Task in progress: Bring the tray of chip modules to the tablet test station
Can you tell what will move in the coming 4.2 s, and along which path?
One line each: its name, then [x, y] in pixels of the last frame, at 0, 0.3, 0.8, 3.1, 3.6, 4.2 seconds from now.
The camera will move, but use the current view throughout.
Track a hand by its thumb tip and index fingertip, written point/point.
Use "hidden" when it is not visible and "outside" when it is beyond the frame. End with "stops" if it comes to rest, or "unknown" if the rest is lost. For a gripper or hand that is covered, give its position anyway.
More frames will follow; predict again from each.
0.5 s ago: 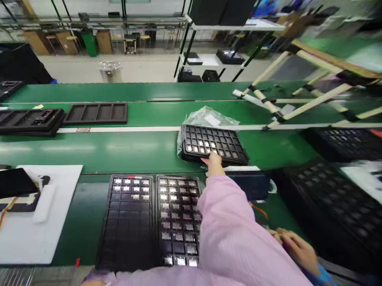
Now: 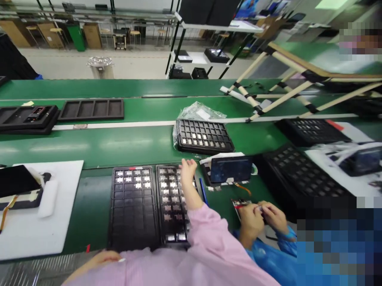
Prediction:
black tray with red label and ten chip modules: [134, 207] [133, 201] [135, 198] [123, 195] [118, 198] [130, 196]
left hand: [119, 259]/[122, 258] [109, 229]/[112, 216] [109, 228]/[110, 209] [85, 224]/[89, 216] [57, 183]/[67, 174] [37, 202]/[51, 182]
right hand: [182, 163]/[188, 161] [147, 237]/[149, 234] [140, 236]/[138, 242] unknown

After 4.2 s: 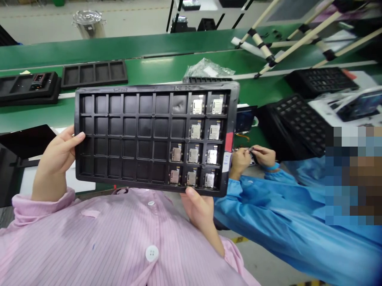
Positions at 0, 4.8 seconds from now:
black tray with red label and ten chip modules: [154, 138] [108, 158]
left hand: [87, 134]/[90, 124] [77, 167]/[77, 162]
right hand: [187, 186]/[188, 166] [173, 108]/[173, 107]

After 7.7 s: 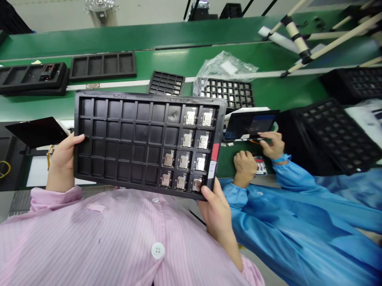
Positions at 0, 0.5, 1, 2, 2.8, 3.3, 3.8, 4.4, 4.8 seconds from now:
black tray with red label and ten chip modules: [147, 143] [144, 142] [138, 144] [124, 148] [129, 146] stops
black tray nearly full of chip modules: [207, 154] [207, 154] [207, 154] [192, 152] [194, 157] [195, 159] [193, 165] [192, 238] [192, 249]
left hand: [85, 138]/[85, 128] [83, 138]/[84, 130] [87, 139]/[87, 133] [103, 152]/[105, 152] [110, 145]/[107, 144] [180, 155]/[179, 160] [174, 168]/[175, 169] [165, 243]/[172, 227] [166, 249]/[168, 243]
right hand: [202, 185]/[201, 170] [193, 181]/[190, 170] [183, 176]/[181, 168] [197, 180]/[194, 180] [199, 180]/[197, 182] [197, 184]/[198, 183] [202, 199]/[202, 194] [219, 283]/[218, 269] [213, 282]/[211, 268]

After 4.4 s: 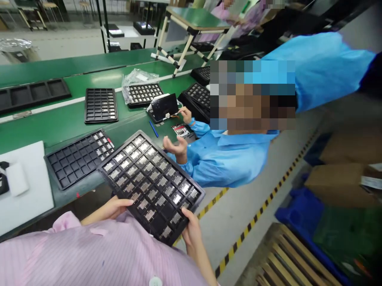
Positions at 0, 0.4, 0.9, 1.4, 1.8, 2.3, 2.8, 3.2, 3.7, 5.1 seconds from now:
black tray full of chip modules: hidden hidden hidden hidden hidden hidden hidden [126, 151] [140, 147] [221, 259]
black tray nearly full of chip modules: [152, 187] [157, 196] [136, 160] [140, 148] [140, 145] [142, 145] [143, 143] [147, 133] stops
left hand: [133, 201]/[138, 191] [138, 209]/[139, 205] [122, 165]/[122, 166] [124, 150]/[126, 153] [126, 150]/[128, 152] [124, 149]/[128, 152] [119, 147]/[128, 151] [119, 148]/[128, 152] [123, 147]/[130, 151] [200, 271]/[202, 267]
right hand: [181, 208]/[181, 203] [182, 213]/[180, 208] [152, 181]/[153, 177] [154, 162]/[151, 163] [156, 159]/[154, 158] [163, 162]/[157, 162] [158, 164]/[155, 163] [157, 163]/[154, 163] [155, 161]/[153, 161] outside

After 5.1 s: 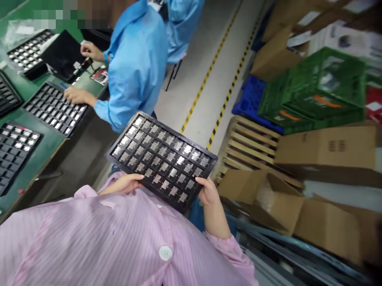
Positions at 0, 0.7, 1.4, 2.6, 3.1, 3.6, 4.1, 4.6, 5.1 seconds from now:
black tray full of chip modules: [162, 160] [167, 165] hidden [71, 45] [69, 49] [70, 50] [73, 51] [75, 49] [82, 60]
left hand: [143, 178]/[147, 174] [138, 179]/[143, 175] [96, 111]/[102, 112] [85, 51]/[70, 53] [78, 55]/[66, 59] [77, 56]/[66, 58] [78, 62]/[65, 61] [57, 64]/[64, 66] [66, 74]/[68, 73]
right hand: [195, 179]/[195, 169] [193, 194]/[195, 182] unknown

